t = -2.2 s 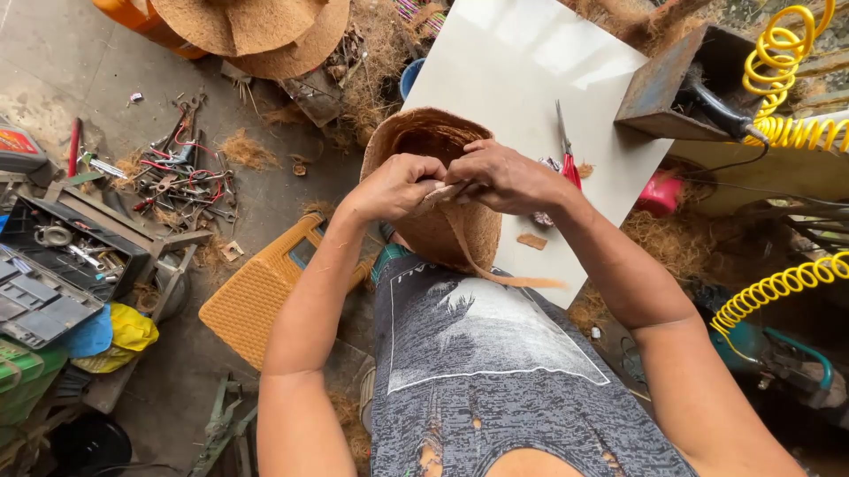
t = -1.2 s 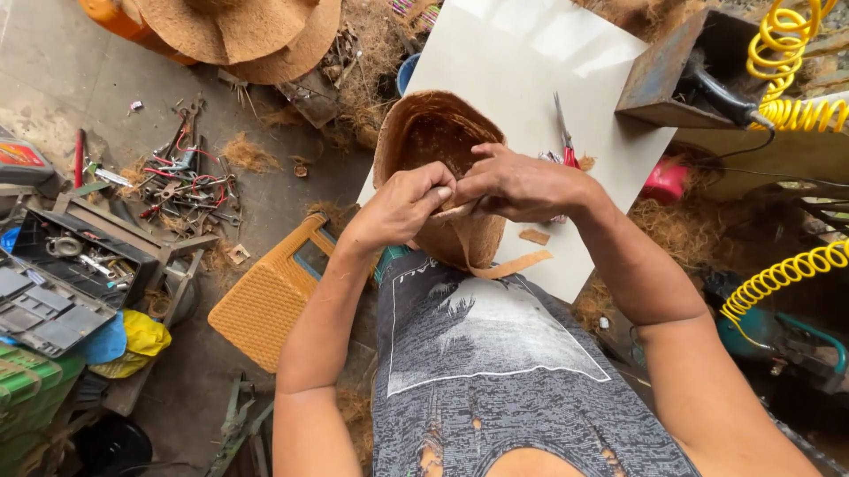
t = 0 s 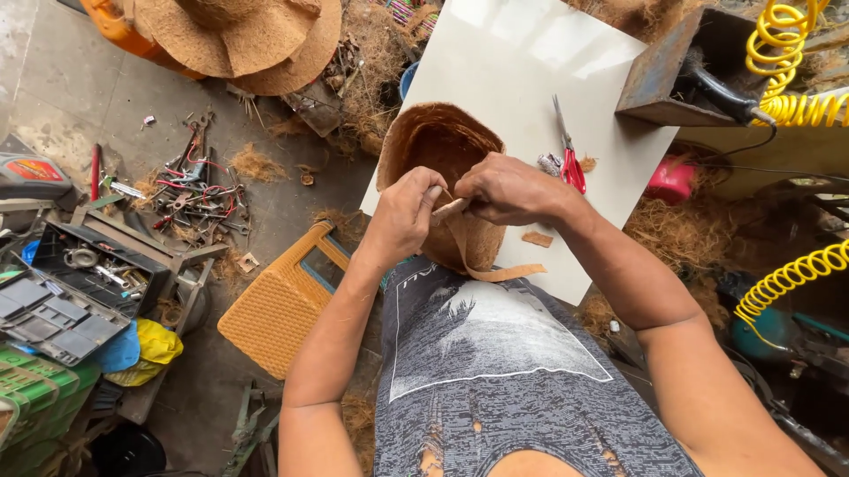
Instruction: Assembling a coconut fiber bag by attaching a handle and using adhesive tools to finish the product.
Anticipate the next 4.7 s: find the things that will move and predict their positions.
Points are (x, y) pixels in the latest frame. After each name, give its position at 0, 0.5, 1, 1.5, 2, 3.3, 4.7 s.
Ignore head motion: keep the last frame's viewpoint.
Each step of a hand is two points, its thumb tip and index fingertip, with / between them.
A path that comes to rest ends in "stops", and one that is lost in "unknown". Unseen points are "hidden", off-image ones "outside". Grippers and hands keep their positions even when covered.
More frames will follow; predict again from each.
brown coconut fiber bag: (442, 186) (443, 194) (445, 189) (445, 188) (451, 203) (453, 201) (440, 171)
coconut fiber handle strip: (472, 270) (454, 233) (468, 236) (477, 246) (425, 105) (436, 114) (410, 135)
left hand: (436, 186)/(443, 188) (414, 155)/(421, 156) (441, 233)/(448, 194) (453, 235)/(450, 209) (466, 233)/(442, 238) (470, 236)/(460, 221) (466, 216)/(472, 216)
right hand: (467, 211)/(466, 211) (468, 233)/(463, 228) (472, 207)/(470, 188) (491, 263)/(483, 226) (467, 206)/(445, 127) (465, 227)/(459, 223) (477, 183)/(465, 120)

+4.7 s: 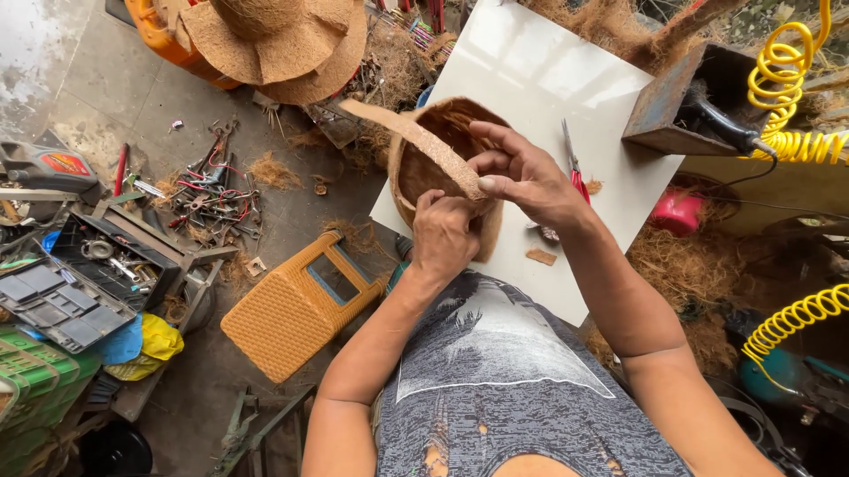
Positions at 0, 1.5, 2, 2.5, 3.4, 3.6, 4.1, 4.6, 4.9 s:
brown coconut fiber bag: (448, 175) (467, 131) (483, 109) (486, 107) (494, 110) (499, 110) (515, 110) (518, 111) (522, 111)
coconut fiber handle strip: (422, 136) (552, 263) (529, 291) (528, 296) (531, 298) (532, 298) (531, 290) (519, 281) (509, 278)
left hand: (470, 219)/(476, 220) (475, 206)/(471, 199) (496, 193)/(496, 183) (503, 194)/(499, 168) (501, 198)/(504, 204) (507, 203)/(515, 205) (516, 194)/(525, 193) (494, 184)/(495, 162) (500, 196)/(494, 174)
right hand: (481, 182)/(474, 124) (559, 199)/(586, 121) (535, 212)/(522, 201) (518, 210)/(515, 196) (510, 209)/(521, 195) (522, 202)/(522, 196) (524, 203)/(530, 191) (521, 211)/(532, 174) (521, 194)/(520, 189)

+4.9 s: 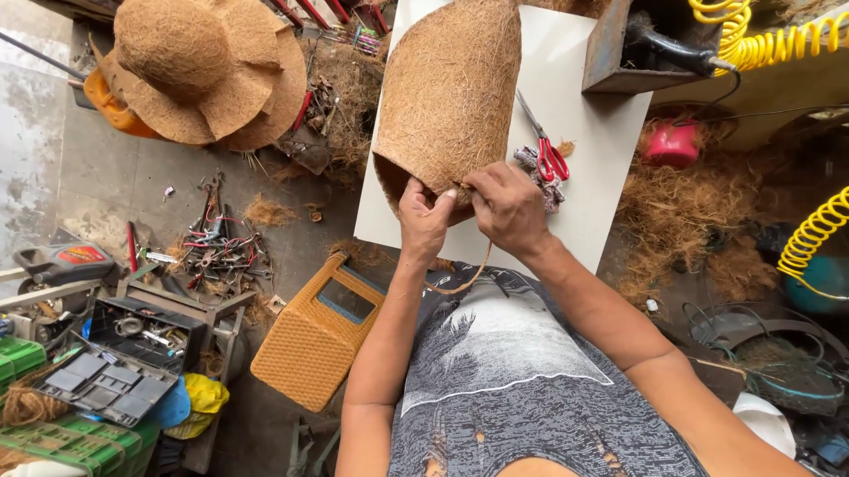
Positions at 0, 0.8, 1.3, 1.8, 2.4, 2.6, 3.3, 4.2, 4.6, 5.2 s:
brown coconut fiber bag: (447, 106) (448, 109) (449, 107) (452, 106) (447, 108) (451, 104) (453, 105) (443, 87) (451, 76) (445, 90)
coconut fiber handle strip: (478, 274) (485, 276) (484, 272) (490, 269) (492, 270) (497, 270) (485, 258) (477, 229) (473, 227) (446, 244)
left hand: (453, 193)/(442, 173) (459, 192)/(447, 188) (461, 188)/(447, 183) (466, 190)/(453, 184) (469, 189)/(457, 191) (468, 187)/(462, 182) (461, 170)/(470, 167) (440, 155)/(446, 160) (452, 145)/(449, 150) (428, 160)/(428, 153)
right hand: (469, 188)/(466, 184) (484, 181)/(485, 180) (468, 182)/(466, 182) (480, 181)/(475, 180) (477, 191)/(469, 174) (469, 190)/(476, 180) (476, 168)/(478, 173) (471, 158)/(455, 158) (471, 161)/(457, 156) (494, 159)/(489, 147)

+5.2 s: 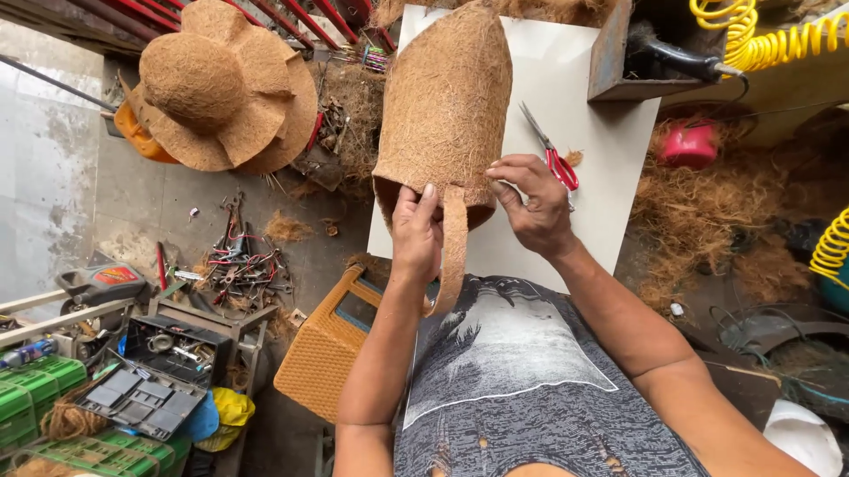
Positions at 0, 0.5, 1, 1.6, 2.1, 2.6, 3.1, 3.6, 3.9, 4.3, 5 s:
brown coconut fiber bag: (444, 119) (442, 144) (422, 152) (417, 176) (432, 195) (460, 218) (456, 219) (452, 218) stops
coconut fiber handle strip: (452, 265) (461, 301) (482, 300) (497, 292) (526, 282) (504, 207) (486, 206) (486, 212) (485, 221) (478, 220) (477, 220)
left hand: (432, 185)/(431, 178) (438, 215)/(434, 211) (439, 226)/(435, 243) (445, 211)/(435, 233) (435, 258)/(429, 243) (427, 192)/(430, 171) (426, 196)/(428, 183) (426, 203)/(421, 191) (432, 200)/(418, 194) (426, 197)/(423, 200) (420, 196)/(420, 201)
right hand: (494, 183)/(489, 172) (465, 229)/(459, 228) (481, 224)/(475, 223) (509, 212)/(516, 189) (489, 204)/(482, 196) (474, 168)/(474, 150) (456, 207)/(440, 196) (458, 185)/(449, 206) (457, 186)/(451, 202) (507, 196)/(499, 205) (454, 204)/(452, 201)

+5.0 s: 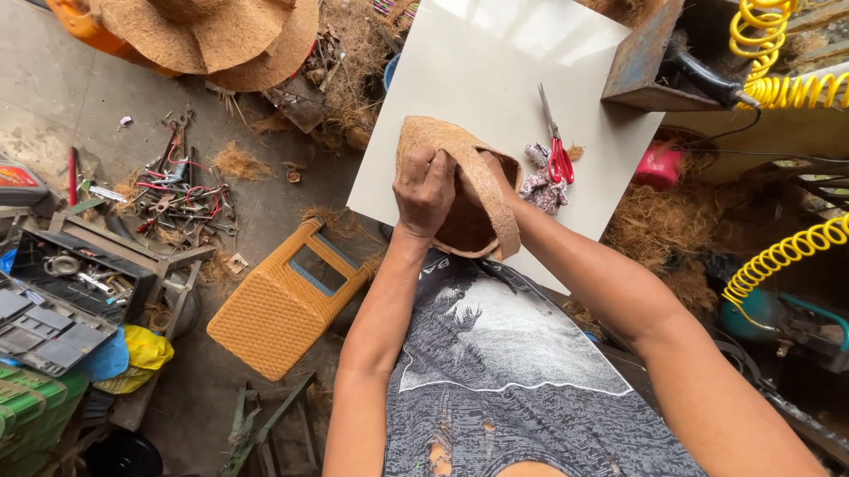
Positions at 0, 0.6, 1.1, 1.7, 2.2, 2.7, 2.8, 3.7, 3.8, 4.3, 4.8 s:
brown coconut fiber bag: (458, 183) (462, 183) (461, 180) (461, 179) (460, 180) (450, 177) (452, 178) (421, 165) (421, 163) (424, 158) (431, 166)
coconut fiber handle strip: (490, 193) (485, 191) (491, 184) (483, 187) (486, 185) (470, 175) (473, 158) (483, 174) (486, 174) (475, 172) (482, 186)
left hand: (447, 153)/(445, 159) (445, 143)/(444, 148) (458, 147)/(449, 144) (452, 145)/(445, 146) (453, 149)/(447, 148) (429, 138)/(420, 130) (422, 135)/(413, 131) (396, 183)/(402, 144) (398, 184)/(403, 144) (390, 218)/(388, 208) (495, 228)/(485, 220)
right hand: (463, 172)/(458, 169) (464, 158)/(453, 150) (452, 159)/(452, 154) (460, 159)/(459, 168) (456, 157)/(454, 167) (484, 156)/(469, 159) (528, 169)/(488, 152) (521, 200)/(529, 180) (526, 200)/(535, 183) (502, 197)/(513, 176) (520, 218)/(521, 204)

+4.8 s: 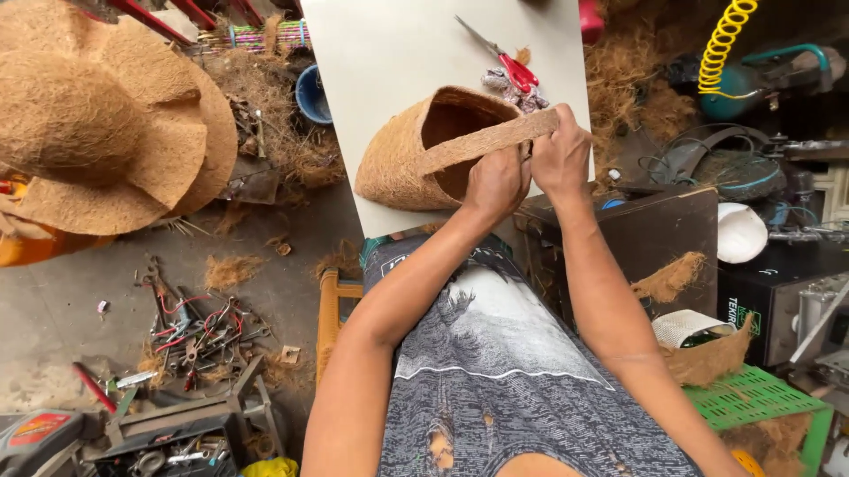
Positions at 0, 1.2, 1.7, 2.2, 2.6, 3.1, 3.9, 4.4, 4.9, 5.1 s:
coconut fiber handle strip: (497, 136) (495, 142) (479, 168) (488, 131) (492, 135) (492, 139) (486, 130) (490, 148) (498, 150) (500, 170)
left hand: (533, 165)/(517, 164) (511, 140)/(510, 141) (510, 131)/(513, 136) (533, 149)/(522, 149) (528, 145)/(515, 152) (516, 144)/(516, 170) (519, 151)/(510, 168) (519, 148)/(509, 150) (519, 137)/(511, 155) (515, 140)/(510, 158)
right hand: (554, 140)/(546, 128) (530, 146)/(533, 135) (540, 142)/(530, 148) (540, 121)/(551, 134) (538, 124)/(540, 134) (534, 139)/(538, 145) (527, 143)/(532, 153) (537, 151)/(539, 156) (553, 149)/(546, 148) (547, 155)/(537, 157)

